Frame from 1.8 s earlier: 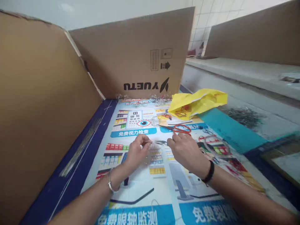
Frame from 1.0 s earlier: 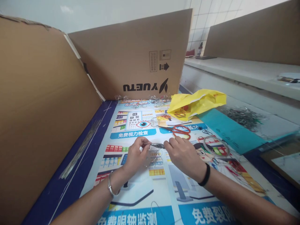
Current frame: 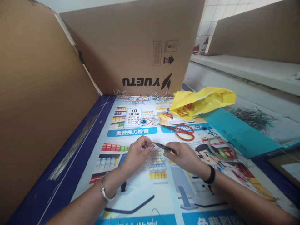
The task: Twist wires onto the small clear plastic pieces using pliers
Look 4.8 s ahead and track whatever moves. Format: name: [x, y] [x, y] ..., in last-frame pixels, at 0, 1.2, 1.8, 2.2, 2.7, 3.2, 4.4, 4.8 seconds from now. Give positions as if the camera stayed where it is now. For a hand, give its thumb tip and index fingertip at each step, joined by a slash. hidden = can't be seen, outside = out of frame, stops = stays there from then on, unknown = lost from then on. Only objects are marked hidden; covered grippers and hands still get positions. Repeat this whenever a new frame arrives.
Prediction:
right hand: [167, 151]/[168, 155] [175, 148]/[173, 151] [177, 148]/[174, 152] [176, 149]/[173, 152] [174, 149]/[171, 152] [171, 149]/[170, 151] [167, 150]/[168, 155] [165, 155]/[165, 158]

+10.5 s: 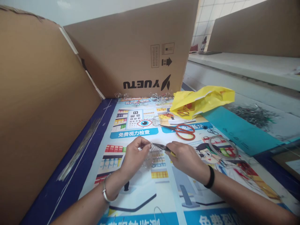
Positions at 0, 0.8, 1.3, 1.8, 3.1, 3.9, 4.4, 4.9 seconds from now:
looped silver wire piece: [151, 156] [152, 156] [152, 155] [153, 156] [155, 163] [156, 163] [157, 164] [156, 160]
left hand: [149, 145]/[150, 146] [149, 145]/[151, 146] [148, 146]/[152, 146] [150, 146]/[152, 147] [157, 152]/[155, 151] stops
right hand: [169, 151]/[170, 153] [170, 150]/[171, 152] [171, 149]/[171, 151] [175, 146]/[173, 149] [162, 159]/[162, 157] [163, 158]/[161, 154] [164, 154]/[164, 154] [164, 153]/[164, 154]

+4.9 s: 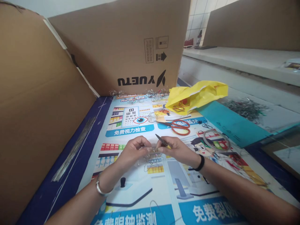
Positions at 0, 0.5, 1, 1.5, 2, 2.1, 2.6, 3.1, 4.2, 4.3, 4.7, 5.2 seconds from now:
needle-nose pliers with yellow and black handles: [164, 142] [161, 142] [158, 143] [159, 143] [158, 140] [160, 139] [159, 140] [161, 139] [160, 140] [162, 139] [157, 146] [161, 144]
looped silver wire piece: [151, 156] [150, 151] [148, 152] [149, 151] [146, 147] [144, 145] [146, 143] [144, 149] [144, 149] [144, 149] [152, 151] [152, 153]
left hand: [151, 149]/[148, 148] [146, 142]/[145, 142] [145, 143]/[145, 143] [144, 144]/[145, 144] [144, 139]/[142, 140] [141, 137]/[140, 138] [139, 139]/[141, 139] [131, 156]/[135, 152] [116, 195]/[125, 193] [121, 187]/[129, 187] [149, 147]/[152, 149] [152, 149]/[150, 146]
right hand: [159, 149]/[159, 150] [165, 144]/[163, 143] [167, 143]/[166, 146] [168, 143]/[165, 146] [167, 142]/[165, 143] [166, 141]/[164, 142] [161, 142]/[162, 142] [160, 143]/[161, 140] [160, 144]/[161, 141] [160, 142]/[161, 140] [153, 153]/[154, 156] [154, 150]/[156, 152]

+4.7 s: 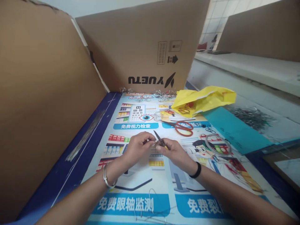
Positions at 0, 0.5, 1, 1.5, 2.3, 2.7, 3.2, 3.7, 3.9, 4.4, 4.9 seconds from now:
needle-nose pliers with yellow and black handles: [161, 141] [165, 140] [161, 145] [157, 147] [155, 146] [155, 147] [157, 150] stops
looped silver wire piece: [155, 146] [155, 148] [150, 144] [147, 142] [146, 143] [146, 143] [145, 141] stops
left hand: [153, 142]/[155, 144] [156, 143]/[155, 140] [154, 143]/[155, 145] [146, 133]/[149, 135] [147, 135]/[149, 136] [147, 136]/[150, 137] [147, 137]/[149, 138] [148, 138]/[150, 138] [148, 138]/[151, 137] [141, 132]/[142, 131] [147, 138]/[150, 137]
right hand: [156, 147]/[157, 150] [158, 144]/[159, 147] [157, 147]/[160, 151] [154, 152]/[153, 157] [154, 152]/[153, 161] [154, 153]/[154, 162] [153, 156]/[160, 160] [153, 153]/[161, 162] [152, 154]/[158, 161] stops

